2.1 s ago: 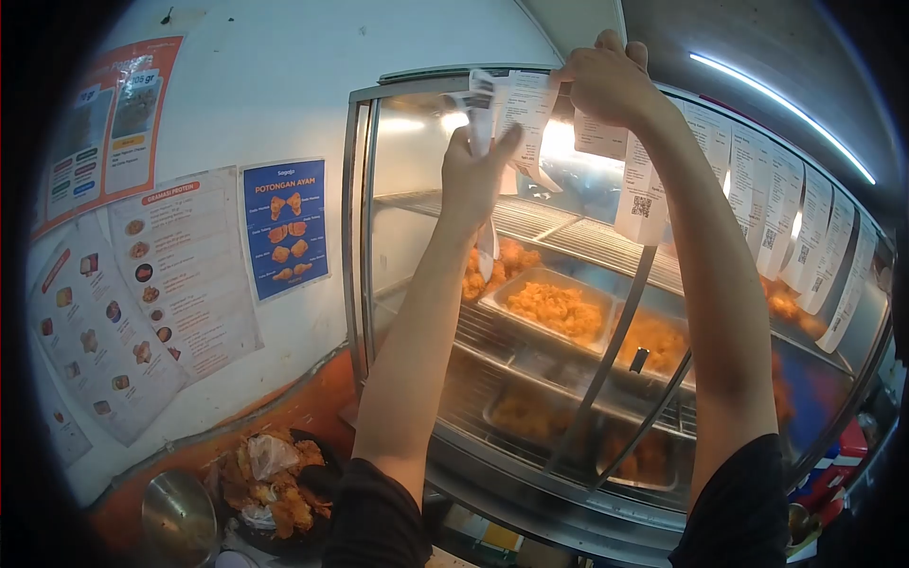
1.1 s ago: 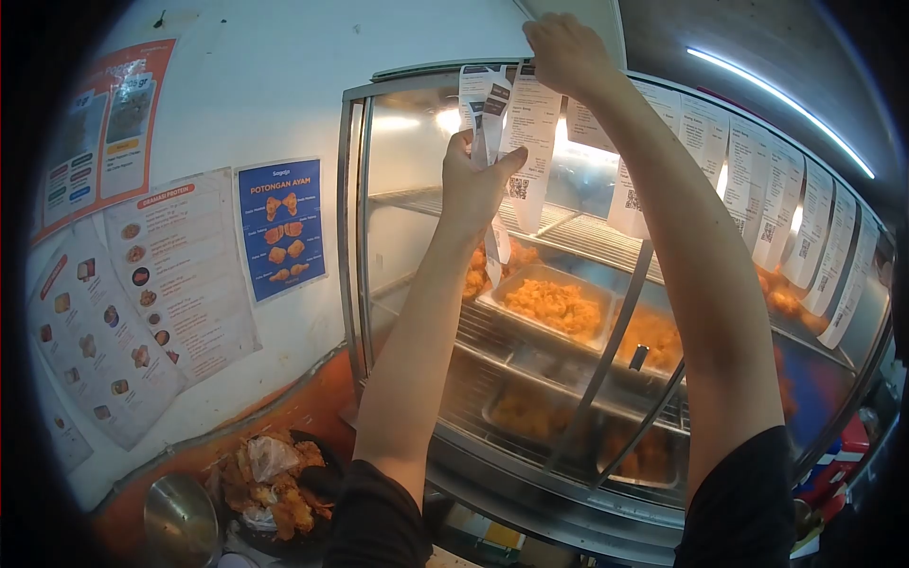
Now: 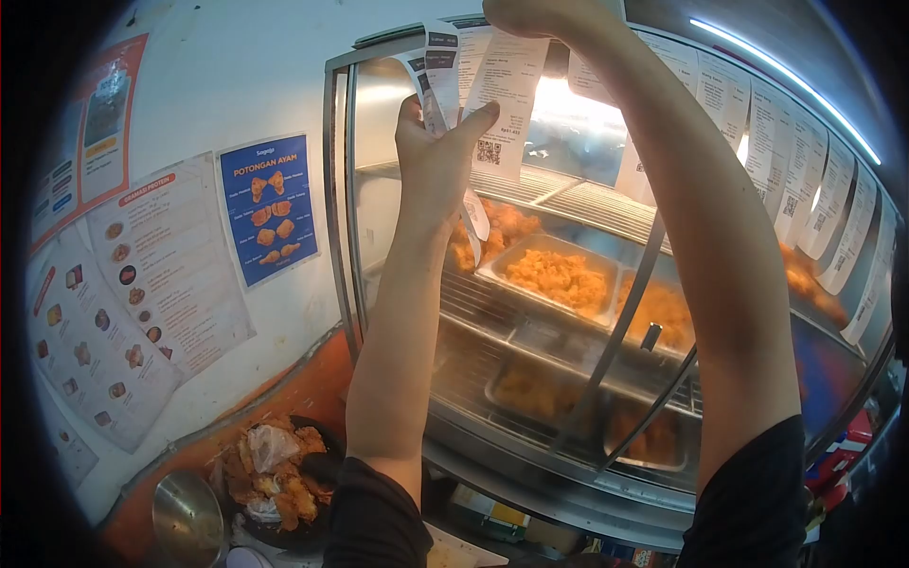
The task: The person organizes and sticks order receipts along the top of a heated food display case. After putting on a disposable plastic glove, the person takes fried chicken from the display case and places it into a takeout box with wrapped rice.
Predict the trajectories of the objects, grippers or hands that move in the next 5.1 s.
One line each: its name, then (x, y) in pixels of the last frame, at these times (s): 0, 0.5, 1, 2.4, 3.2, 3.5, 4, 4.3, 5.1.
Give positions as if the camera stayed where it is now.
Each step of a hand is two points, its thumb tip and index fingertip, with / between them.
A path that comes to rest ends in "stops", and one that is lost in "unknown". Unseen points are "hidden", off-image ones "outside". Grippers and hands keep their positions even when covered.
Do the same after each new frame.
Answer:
long order receipt with QR code: (473, 55) (473, 55) (473, 55) (471, 93) (462, 94) stops
order receipt with QR code: hidden hidden hidden hidden (430, 61) (419, 102) (407, 94) (413, 95) (428, 98)
order receipts with black headers: (449, 125) (446, 125) (459, 127) (379, 190) (407, 124) (389, 135) (382, 152) (384, 152) (395, 153)
left hand: (496, 108)/(459, 94) (496, 103)/(456, 88) (509, 115)/(471, 100) (368, 142)/(381, 134) (438, 59)/(436, 67) (415, 82)/(419, 74) (395, 98)/(397, 88) (404, 101)/(400, 91) (416, 107)/(408, 99)
right hand: (503, 9)/(512, 14) (501, 9)/(515, 10) (504, 8)/(518, 13) (459, 21)/(470, 17) (432, 9)/outside (439, 17)/(443, 6) (435, 13)/(444, 0) (429, 14)/outside (426, 25)/(443, 11)

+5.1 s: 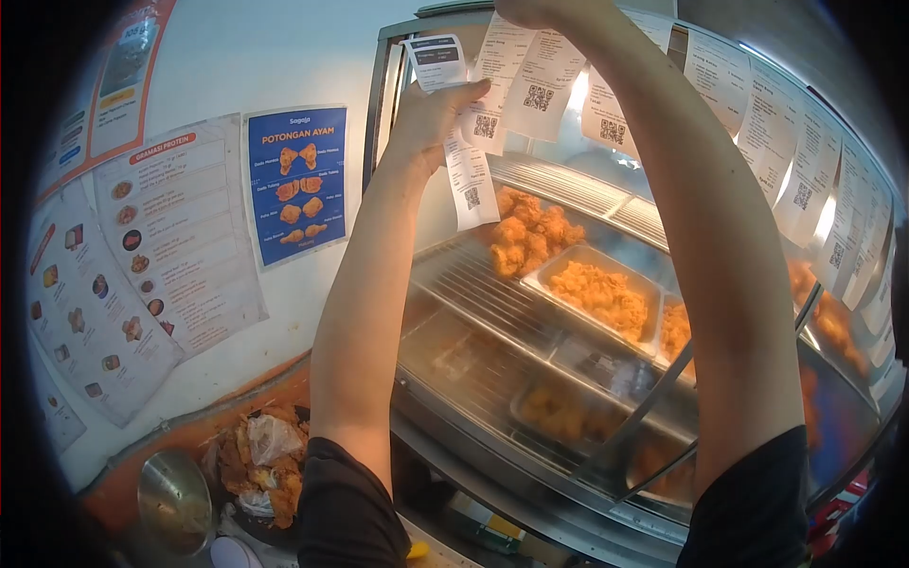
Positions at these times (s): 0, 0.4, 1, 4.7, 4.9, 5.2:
order receipts with black headers: (457, 135) (436, 107) (451, 67) hidden hidden hidden
left hand: (491, 86)/(479, 76) (434, 50)/(445, 51) (445, 17)/(458, 27) unknown

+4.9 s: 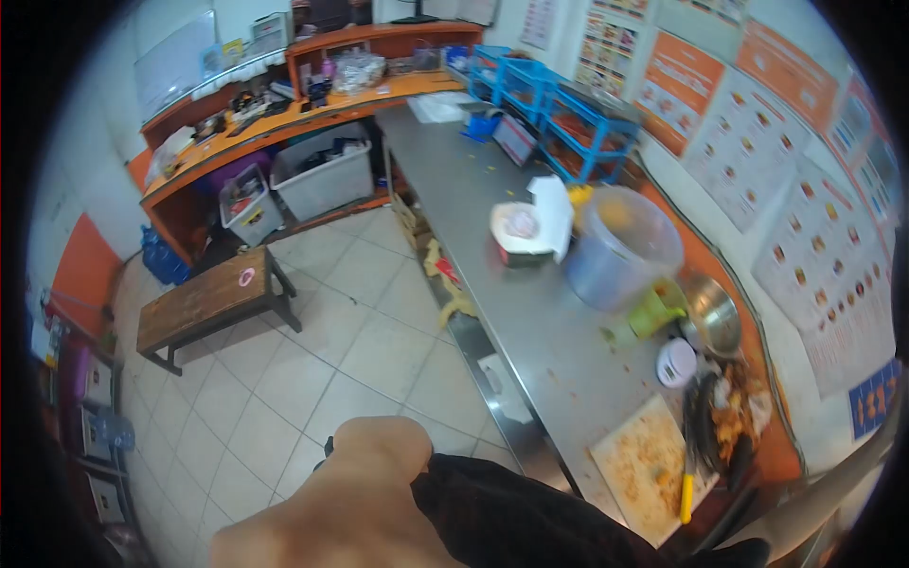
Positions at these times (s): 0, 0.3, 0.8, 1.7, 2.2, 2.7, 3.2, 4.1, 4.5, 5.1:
left hand: outside (118, 311)/(114, 326) (246, 80)/(228, 97) (265, 43)/(260, 51) (297, 23)/(289, 29) (282, 27)/(283, 34) (339, 129)/(337, 137) (479, 244)/(527, 241) (527, 281)/(557, 268) (159, 525)/(164, 541)

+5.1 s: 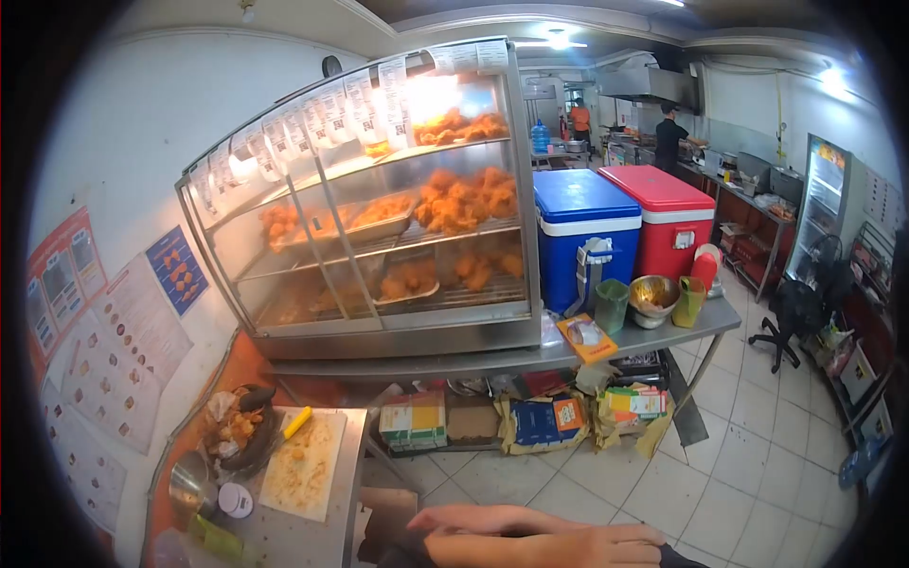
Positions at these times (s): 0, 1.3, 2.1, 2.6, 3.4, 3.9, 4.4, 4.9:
short order receipt: (454, 60) (454, 60) (454, 60) (427, 68) (413, 65) hidden hidden hidden
small white kitchen scale: (236, 500) (236, 500) (236, 500) (236, 500) (236, 500) (236, 500) (236, 500) (237, 519)
left hand: outside (633, 311)/(631, 306) (432, 27)/(420, 24) (419, 47)/(417, 45) (526, 327)/(520, 312) outside unknown
right hand: (434, 511)/(417, 523) (482, 350)/(472, 357) (517, 326)/(513, 330) (531, 334)/(528, 339) (512, 420)/(503, 410) (426, 530)/(398, 524) outside (239, 525)/(229, 504)

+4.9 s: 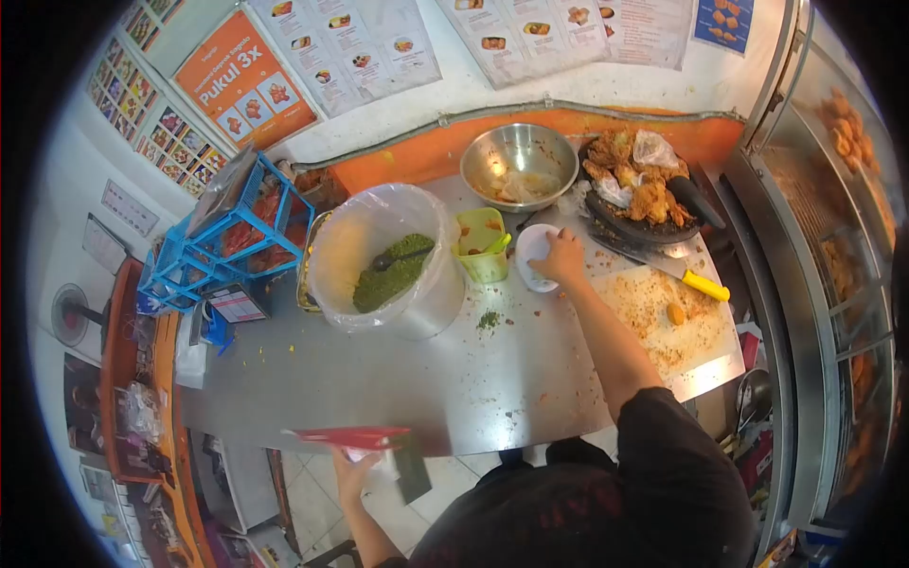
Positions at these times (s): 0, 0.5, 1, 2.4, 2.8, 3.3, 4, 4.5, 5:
takeout box with wrapped rice: (374, 454) (537, 331) (526, 340) (526, 342) (524, 343) (536, 341) stops
small white kitchen scale: (538, 257) (582, 378) (535, 407) hidden hidden hidden (560, 398) stops
left hand: (377, 455)/(339, 429) (540, 364)/(489, 339) (532, 365)/(478, 336) (537, 367)/(471, 347) (532, 371)/(468, 352) (653, 317)/(647, 297) (730, 428)/(729, 438) (785, 503)/(783, 513) (796, 535)/(789, 538)
right hand: (533, 263)/(550, 234) (575, 378)/(583, 363) (555, 425)/(550, 413) (574, 408)/(564, 402) (569, 236)/(575, 227) (668, 305)/(672, 295) (770, 476)/(757, 473) (814, 542)/(828, 506) unknown

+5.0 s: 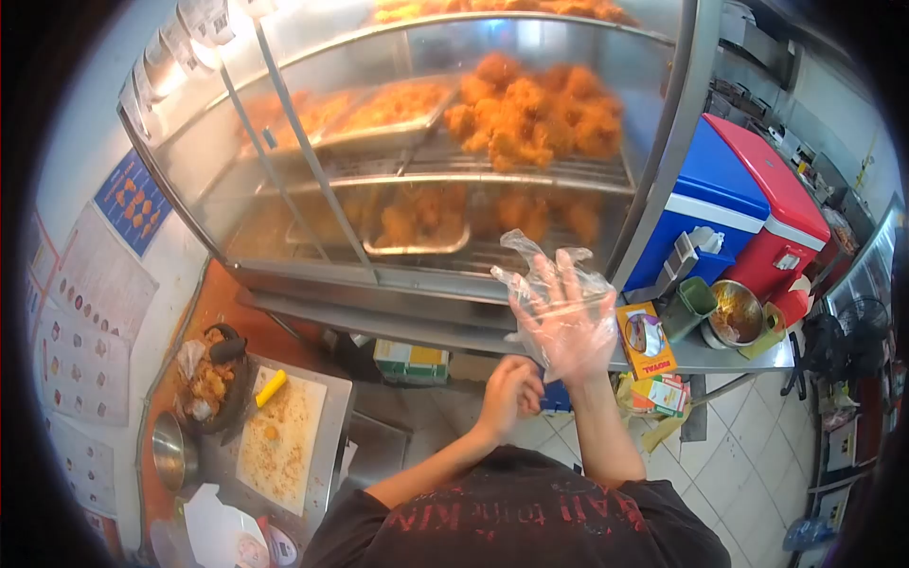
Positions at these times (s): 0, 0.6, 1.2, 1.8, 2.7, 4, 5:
left hand: (541, 380)/(544, 389) (525, 345)/(524, 343) (497, 363)/(495, 363) (510, 357)/(507, 359) (515, 358)/(511, 363) (538, 364)/(516, 332) (528, 374)/(527, 369)
right hand: (622, 290)/(559, 255) (499, 369)/(507, 332) (495, 393)/(497, 379) (494, 379)/(492, 363) (571, 320)/(540, 308) (613, 261)/(547, 229) (539, 366)/(523, 352)

